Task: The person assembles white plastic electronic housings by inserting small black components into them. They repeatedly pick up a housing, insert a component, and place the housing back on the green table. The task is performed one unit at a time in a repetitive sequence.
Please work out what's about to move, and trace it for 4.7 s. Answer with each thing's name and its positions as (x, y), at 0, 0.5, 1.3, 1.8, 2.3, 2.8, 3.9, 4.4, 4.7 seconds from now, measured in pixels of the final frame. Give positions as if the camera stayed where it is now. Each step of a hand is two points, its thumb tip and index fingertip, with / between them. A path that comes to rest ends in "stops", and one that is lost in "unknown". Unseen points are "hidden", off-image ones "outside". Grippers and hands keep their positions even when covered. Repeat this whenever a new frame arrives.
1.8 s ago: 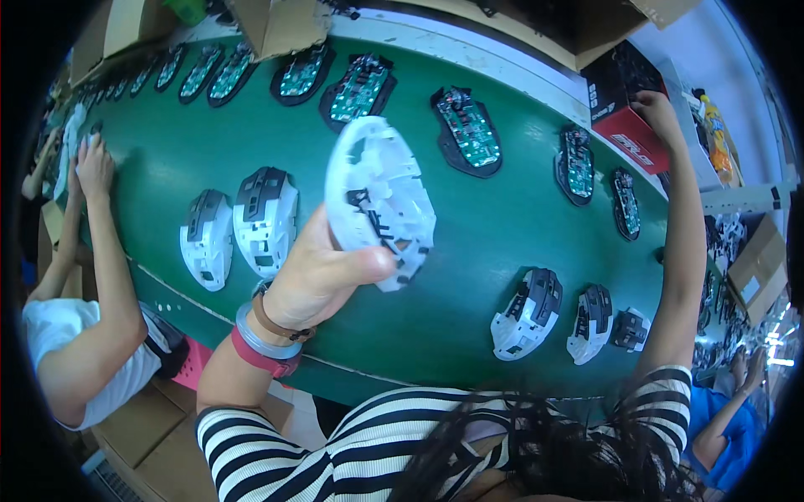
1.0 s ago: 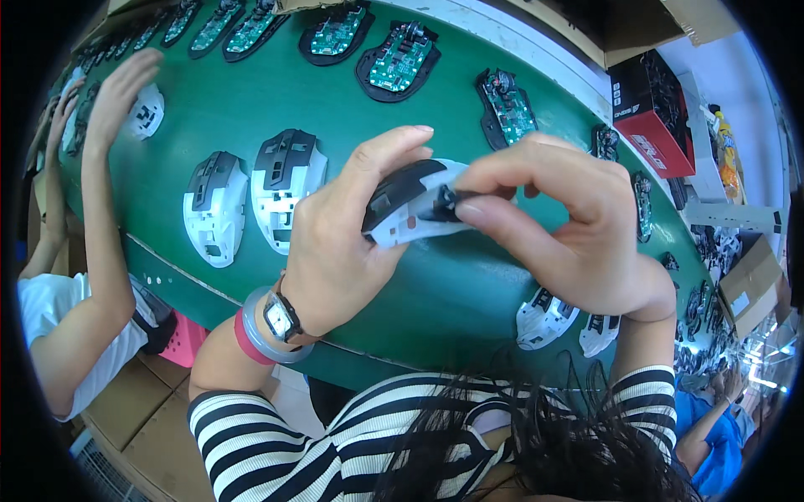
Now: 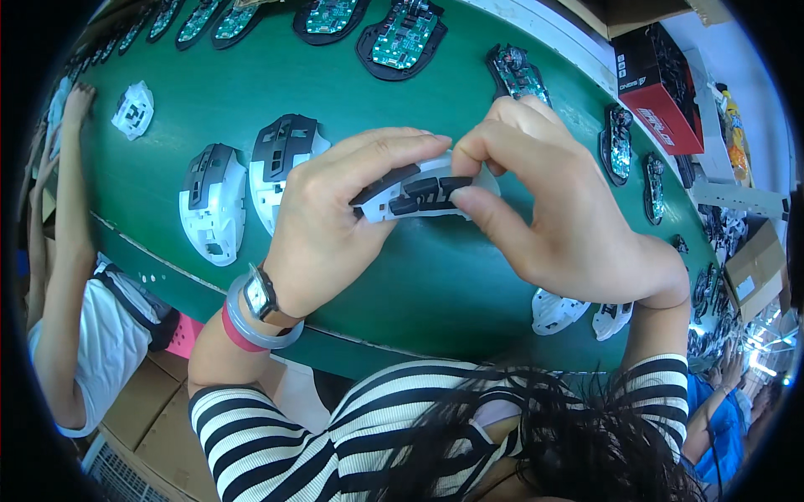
white mouse housing with black top: (421, 188) (402, 182) (453, 225) (503, 274) stops
white mouse housing with black top: (284, 168) (284, 168) (284, 168) (282, 185) (318, 148) (343, 140) (308, 162) (303, 185) (370, 172)
black side-button piece: (430, 195) (384, 195) (438, 243) hidden hidden hidden hidden hidden hidden
black slotted plastic insert: hidden hidden hidden hidden outside (367, 146) (308, 154) (309, 180) (363, 186)
left hand: (394, 198)/(439, 142) (405, 219)/(413, 148) (461, 276)/(433, 97) (285, 215)/(296, 157) (262, 124)/(326, 88) (325, 162)/(353, 74) (311, 169)/(319, 115) (289, 177)/(296, 105) (319, 233)/(355, 106)
right hand: (475, 191)/(477, 172) (429, 210)/(414, 147) (471, 262)/(476, 174) (521, 45)/(539, 10) outside (416, 156)/(424, 133) (384, 180)/(328, 149) (482, 131)/(464, 76) (647, 73)/(649, 72)

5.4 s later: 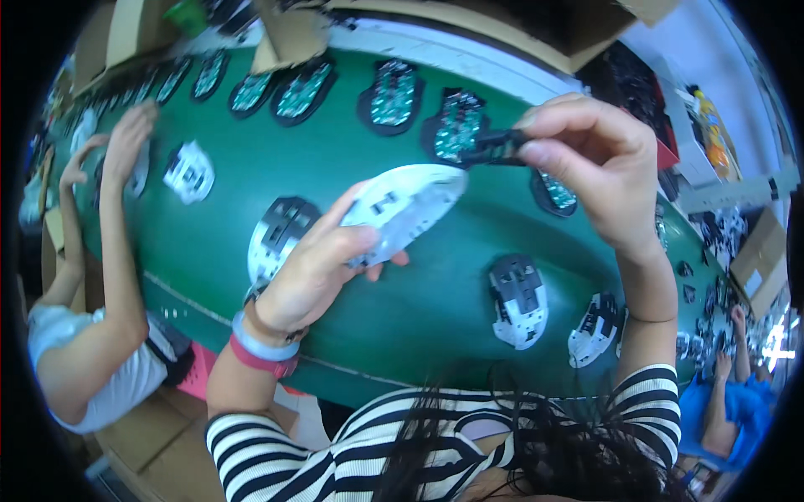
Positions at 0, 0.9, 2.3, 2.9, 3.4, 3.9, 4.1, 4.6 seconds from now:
white mouse housing with black top: (400, 211) (381, 230) (465, 313) stops
white mouse housing with black top: (279, 238) (279, 238) (289, 241) (338, 211) (350, 214) (323, 217) (315, 227) (297, 237)
black side-button piece: (495, 148) (368, 240) hidden hidden hidden hidden hidden hidden
black slotted plastic insert: hidden hidden (487, 58) (342, 208) (348, 205) (343, 204) (338, 215) (331, 216)
left hand: (373, 232)/(395, 185) (385, 255)/(375, 189) (309, 270)/(290, 216) (350, 228)/(346, 156) (339, 228)/(343, 191) (327, 221)/(329, 192) (319, 228)/(323, 201) (303, 235)/(306, 204)
right hand: (533, 146)/(525, 122) (396, 245)/(376, 181) (496, 64)/(489, 46) (381, 209)/(362, 191) (377, 227)/(350, 153) (375, 218)/(332, 201) (362, 231)/(324, 207) (346, 252)/(319, 222)

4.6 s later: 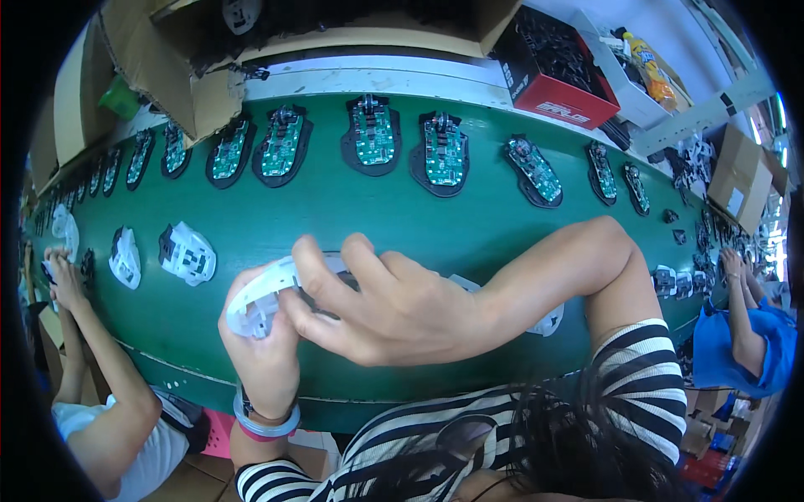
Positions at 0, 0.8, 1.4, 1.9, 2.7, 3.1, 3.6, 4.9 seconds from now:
white mouse housing with black top: (286, 295) (297, 272) (273, 265) (270, 284) (302, 275) (365, 339) stops
white mouse housing with black top: hidden hidden hidden hidden hidden hidden (239, 247) (243, 275)
black side-button piece: hidden hidden (288, 266) (274, 291) hidden hidden hidden hidden
left hand: (292, 292)/(286, 262) (277, 361)/(277, 242) (267, 285)/(279, 210) (256, 266)/(284, 221) (317, 298)/(312, 237) (384, 355)/(397, 276) (221, 298)/(222, 216) (199, 261)/(267, 222)
right hand: (336, 298)/(303, 278) (543, 46)/(546, 35) (317, 276)/(288, 247) (299, 270)/(272, 266) (312, 286)/(281, 212) unknown

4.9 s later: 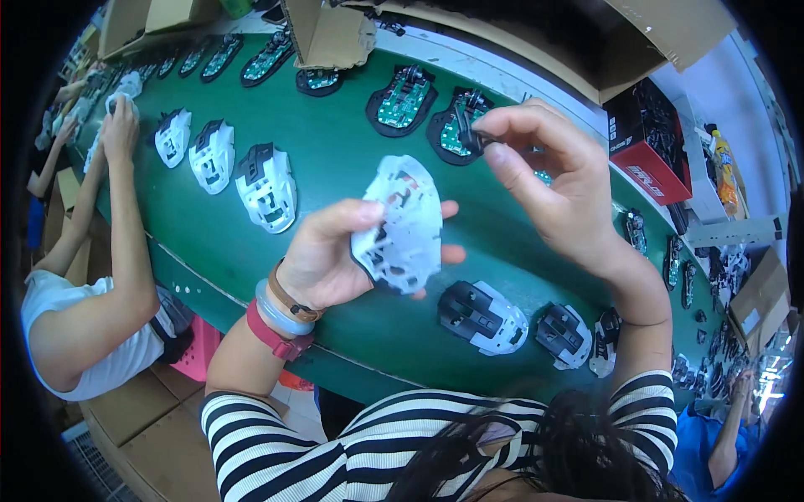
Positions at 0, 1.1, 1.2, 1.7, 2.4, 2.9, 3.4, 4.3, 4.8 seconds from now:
white mouse housing with black top: (400, 223) (407, 198) (396, 185) (394, 199) (390, 211) (378, 211) (377, 221) (399, 215) (385, 218)
black slotted plastic insert: (479, 139) (439, 212) (435, 198) (402, 205) (400, 209) (388, 217) (385, 221) hidden hidden
left hand: (368, 189)/(434, 181) (359, 181)/(414, 169) (358, 188)/(411, 165) (399, 258)/(400, 145) (409, 258)/(395, 142) (379, 237)/(370, 150) (380, 237)/(379, 163) (402, 224)/(406, 175) (410, 291)/(394, 173)
right hand: (494, 156)/(479, 132) (465, 225)/(458, 213) (463, 217)/(462, 200) (422, 213)/(421, 169) (419, 220)/(409, 172) (418, 231)/(422, 183) (414, 228)/(395, 194) (448, 236)/(405, 211) (443, 255)/(423, 209)

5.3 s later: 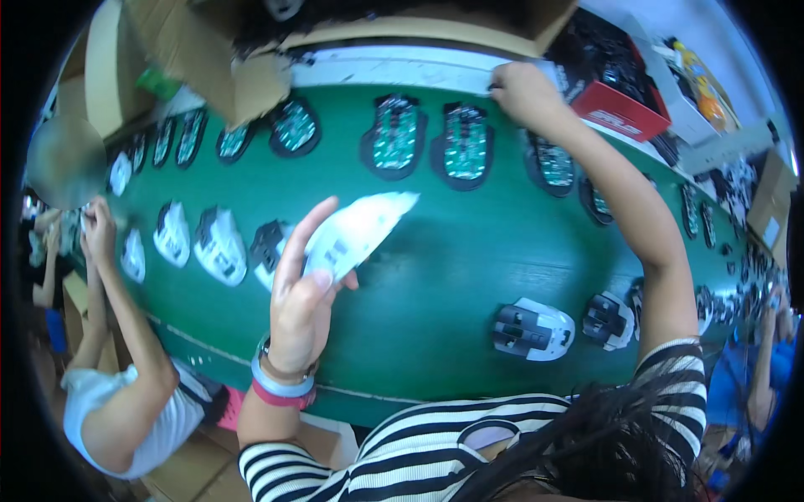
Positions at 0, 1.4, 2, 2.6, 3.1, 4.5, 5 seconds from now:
white mouse housing with black top: (356, 235) (422, 283) (368, 246) (364, 248) (357, 243) (463, 239) (463, 239)
white mouse housing with black top: (270, 251) (270, 251) (270, 251) (270, 251) (270, 251) (272, 250) (292, 259)
black slotted plastic insert: (494, 87) (396, 351) (396, 351) (396, 351) (396, 351) (428, 369) (282, 278)
black side-button piece: hidden hidden (351, 243) (331, 262) (340, 261) hidden hidden
left hand: (331, 273)/(331, 204) (379, 292)/(401, 251) (368, 288)/(347, 217) (357, 285)/(329, 217) (354, 291)/(327, 221) (300, 278)/(281, 230) (226, 245)/(298, 201)
right hand: (490, 90)/(498, 83) (609, 59)/(609, 63) (363, 237)/(351, 214) (350, 258)/(346, 238) (361, 253)/(356, 235) (475, 379)/(447, 366) (355, 264)/(325, 246)

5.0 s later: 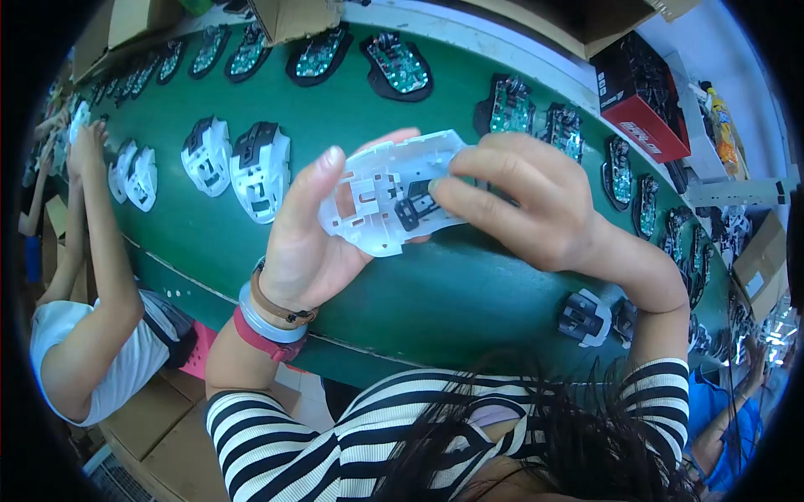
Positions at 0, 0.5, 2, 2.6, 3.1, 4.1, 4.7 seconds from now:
white mouse housing with black top: (392, 192) (367, 190) (308, 211) (321, 181) (355, 157) (336, 175) (427, 265)
black slotted plastic insert: (417, 206) (372, 187) hidden (305, 191) hidden hidden hidden
black side-button piece: hidden hidden hidden hidden (464, 64) (319, 187) hidden
left hand: (335, 154)/(415, 132) (376, 211)/(378, 135) (327, 212)/(331, 154) (302, 214)/(338, 125) (308, 160)/(343, 136) (338, 201)/(318, 124) (315, 248)/(319, 162)
right hand: (470, 211)/(458, 184) (436, 213)/(423, 187) (394, 227)/(368, 187) (639, 74)/(642, 56) (480, 77)/(469, 43) (350, 190)/(331, 131) (444, 210)/(445, 144)

